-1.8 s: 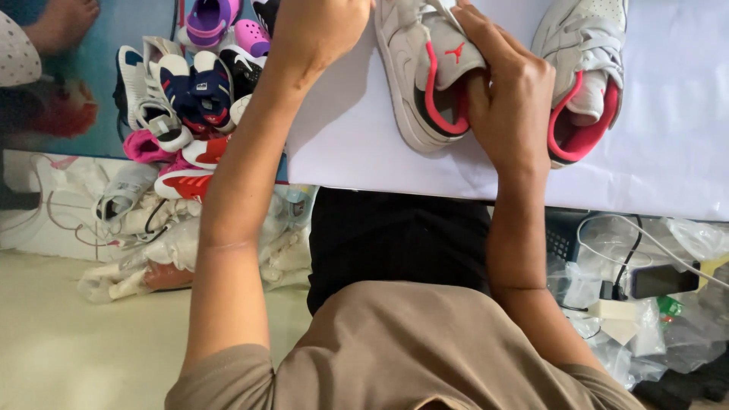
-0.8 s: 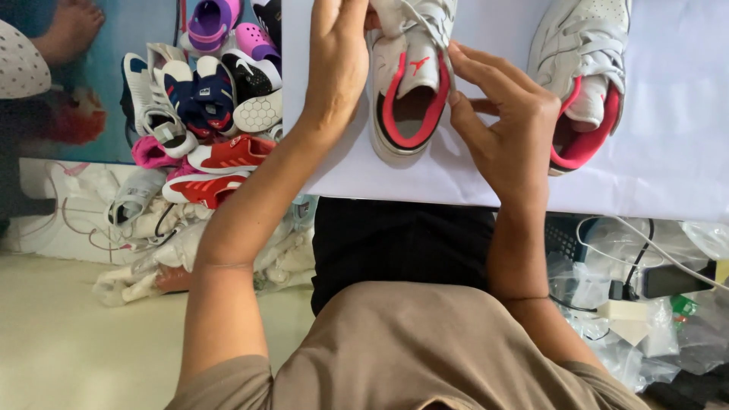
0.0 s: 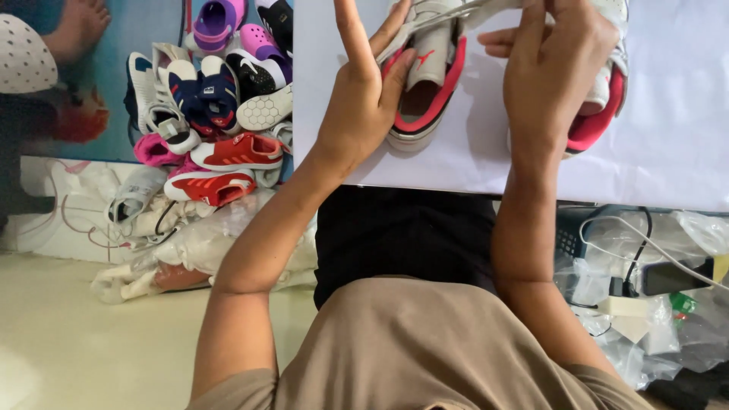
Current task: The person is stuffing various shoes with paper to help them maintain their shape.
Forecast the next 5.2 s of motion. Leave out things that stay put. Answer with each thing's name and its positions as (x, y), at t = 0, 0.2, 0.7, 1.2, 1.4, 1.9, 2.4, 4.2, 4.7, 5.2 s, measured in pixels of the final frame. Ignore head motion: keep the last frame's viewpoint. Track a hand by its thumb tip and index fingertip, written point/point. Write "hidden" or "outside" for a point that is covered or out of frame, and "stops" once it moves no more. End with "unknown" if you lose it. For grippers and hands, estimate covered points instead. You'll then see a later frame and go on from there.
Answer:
white sneaker with red lining: (431, 57) (433, 54) (433, 58) (437, 58) (437, 63) (442, 60) (452, 60) (438, 97) (448, 63) (449, 47)
left hand: (409, 58)/outside (402, 63)/outside (418, 3)/outside outside (448, 56)/outside (430, 24)/(424, 6) (446, 46)/outside (219, 229)/(218, 236) (273, 209)/(259, 202) (249, 225)/(234, 223)
right hand: outside outside (497, 25)/outside (462, 29)/(450, 3) (464, 16)/(477, 26) (464, 27)/(463, 3) (480, 18)/(479, 13) (476, 49)/(491, 68) (473, 46)/(470, 19) (471, 38)/(470, 14)

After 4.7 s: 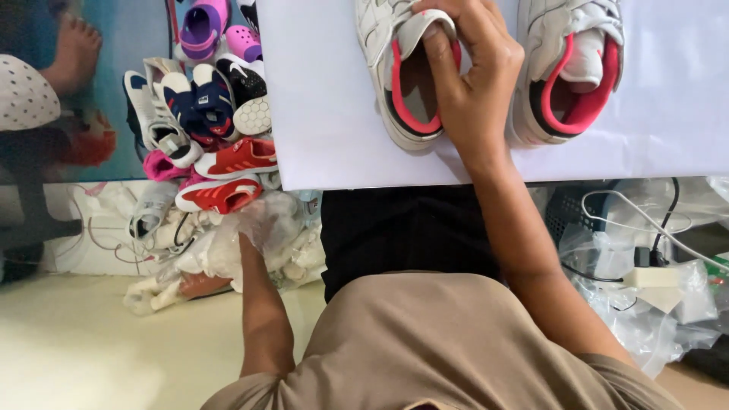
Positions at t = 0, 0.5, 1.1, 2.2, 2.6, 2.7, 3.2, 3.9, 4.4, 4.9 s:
white sneaker with red lining: (406, 57) (405, 39) (400, 31) (405, 34) (407, 34) (408, 33) (409, 35) (393, 59) (363, 39) (363, 39)
white wad of stuffing paper: hidden hidden hidden hidden hidden hidden hidden (248, 146) (367, 115) (385, 151)
left hand: (275, 214)/(262, 208) (254, 232)/(240, 232) (278, 208)/(267, 203) (286, 207)/(248, 198) (289, 214)/(248, 200) (285, 211)/(256, 192) (264, 225)/(255, 207) (189, 191)/(163, 150) (350, 177)/(297, 79) (362, 195)/(340, 174)
right hand: (429, 36)/(419, 9) (426, 28)/(419, 3) (421, 28)/outside (433, 33)/(420, 7) (437, 33)/(425, 8) (439, 33)/(425, 9) (441, 34)/(425, 10) (428, 30)/outside (399, 130)/(433, 40) (409, 70)/(425, 15)

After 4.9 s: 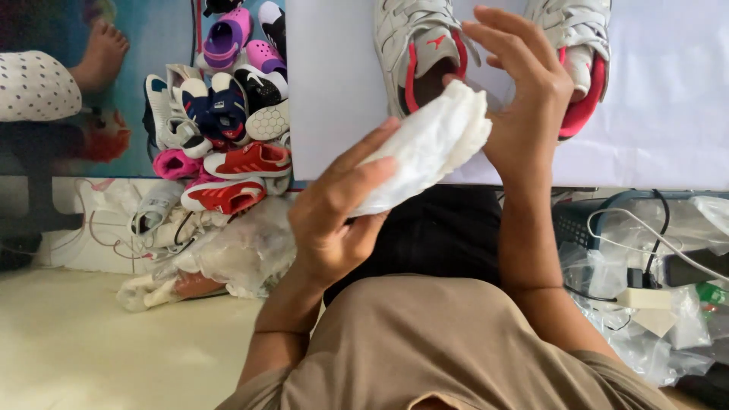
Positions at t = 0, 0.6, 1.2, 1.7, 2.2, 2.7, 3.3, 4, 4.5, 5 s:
white sneaker with red lining: (421, 48) (412, 31) (413, 31) (427, 34) (430, 33) (425, 27) (422, 27) (422, 27) (421, 32) (428, 37)
white wad of stuffing paper: (424, 146) (427, 99) (439, 91) (443, 91) (444, 88) (449, 86) (447, 87) (443, 81) (439, 69) (433, 74)
left hand: (395, 189)/(385, 163) (404, 142)/(422, 123) (430, 99)/(458, 95) (429, 106)/(452, 102) (432, 107)/(459, 99) (438, 90)/(470, 90) (448, 99)/(463, 98) (430, 89)/(473, 80) (432, 79)/(448, 85) (433, 100)/(455, 85)
right hand: (443, 77)/(463, 26) (446, 27)/(450, 10) (445, 36)/(449, 14) (452, 110)/(480, 34) (455, 109)/(470, 40) (469, 111)/(466, 42) (471, 120)/(466, 44) (461, 105)/(469, 41) (455, 113)/(470, 42) (451, 100)/(468, 49)

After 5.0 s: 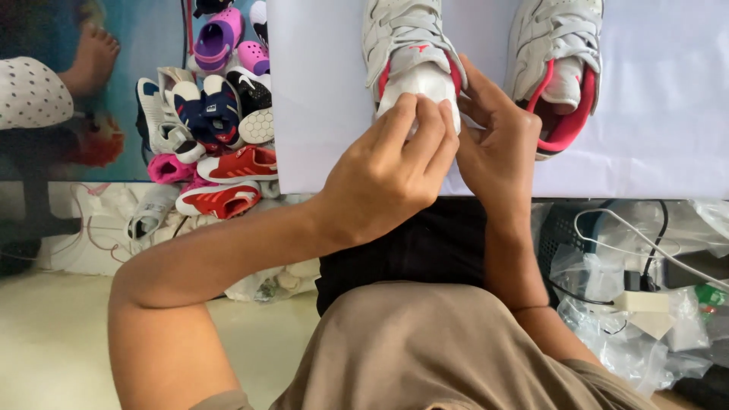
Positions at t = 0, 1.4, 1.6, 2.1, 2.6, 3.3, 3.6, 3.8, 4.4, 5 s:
white sneaker with red lining: (412, 51) (415, 56) (421, 54) (413, 60) (419, 58) (404, 55) (398, 50) (392, 49) (409, 48) (406, 50)
white wad of stuffing paper: (419, 89) (422, 96) (425, 85) (418, 98) (424, 104) (413, 93) (413, 93) (413, 93) (416, 96) (420, 96)
left hand: (421, 112)/(442, 98) (405, 106)/(408, 99) (418, 99)/(415, 97) (401, 104)/(397, 112) (414, 126)/(406, 109) (399, 113)/(384, 84) (401, 115)/(389, 85) (402, 110)/(388, 80) (407, 108)/(388, 72) (399, 97)/(376, 91)
right hand: (441, 110)/(458, 58) (443, 117)/(436, 90) (439, 112)/(437, 84) (426, 112)/(430, 81) (423, 120)/(433, 103) (421, 107)/outside (420, 108)/(409, 21) (419, 96)/(405, 18) (436, 62)/(421, 5) (431, 104)/(423, 4)

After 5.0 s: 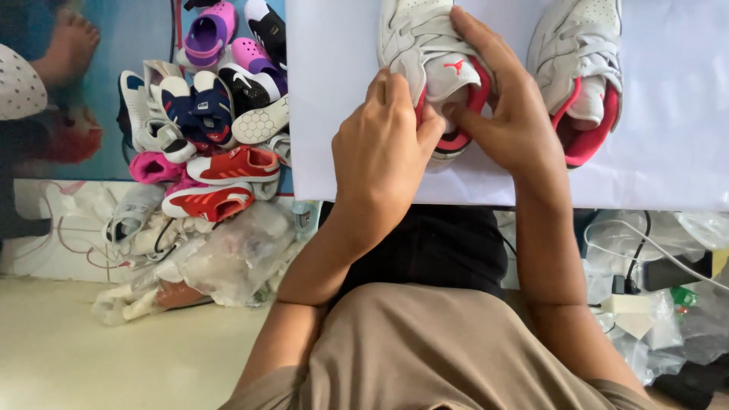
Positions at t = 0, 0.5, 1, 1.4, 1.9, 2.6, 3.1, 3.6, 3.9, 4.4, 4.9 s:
white sneaker with red lining: (433, 63) (433, 64) (431, 64) (426, 61) (427, 63) (430, 65) (423, 56) (415, 50) (419, 54) (417, 61) (422, 68)
white wad of stuffing paper: (449, 109) (440, 113) (445, 115) (439, 116) (441, 114) (442, 118) (431, 104) (404, 85) (413, 93) (430, 109) (444, 122)
left hand: (423, 108)/(400, 102) (413, 108)/(404, 83) (415, 106)/(403, 85) (402, 100)/(401, 82) (419, 114)/(390, 77) (413, 88)/(395, 66) (432, 159)/(440, 119) (433, 111)/(428, 68) (434, 136)/(428, 65) (432, 147)/(425, 112) (412, 104)/(422, 95)
right hand: (452, 117)/(453, 19) (460, 99)/(462, 29) (457, 94)/(442, 46) (457, 92)/(457, 49) (451, 97)/(462, 61) (459, 97)/(464, 58) (450, 85)/(460, 57) (445, 83)/(450, 72) (443, 87)/(444, 60) (455, 88)/(448, 65) (452, 103)/(445, 91)

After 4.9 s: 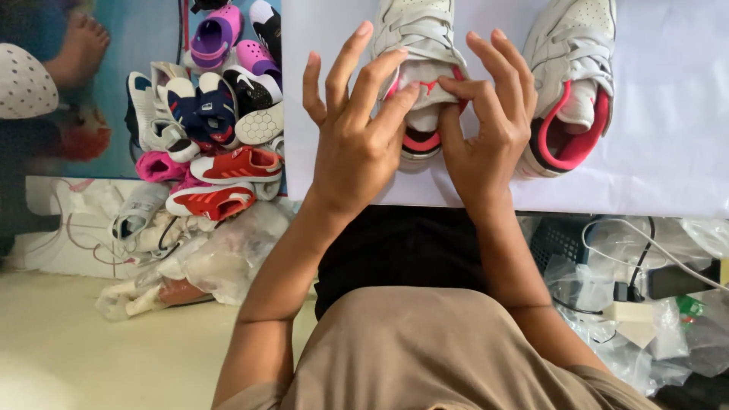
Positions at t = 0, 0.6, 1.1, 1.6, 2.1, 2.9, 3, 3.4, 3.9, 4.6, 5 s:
left hand: (409, 104)/(419, 95) (439, 83)/(410, 91) (447, 90)/(463, 71) (438, 94)/(446, 91) (411, 112)/(393, 71) (389, 102)/(394, 79) (386, 101)/(392, 80) (363, 65)/(373, 64) (359, 78)/(364, 64) (417, 139)/(396, 102) (442, 162)/(411, 105)
right hand: (449, 103)/(442, 92) (458, 106)/(463, 92) (472, 107)/(472, 83) (471, 104)/(461, 74) (456, 119)/(442, 95) (411, 166)/(411, 101) (413, 166)/(407, 103) (404, 152)/(405, 103) (400, 139)/(409, 100) (414, 134)/(415, 96) (476, 133)/(524, 92)

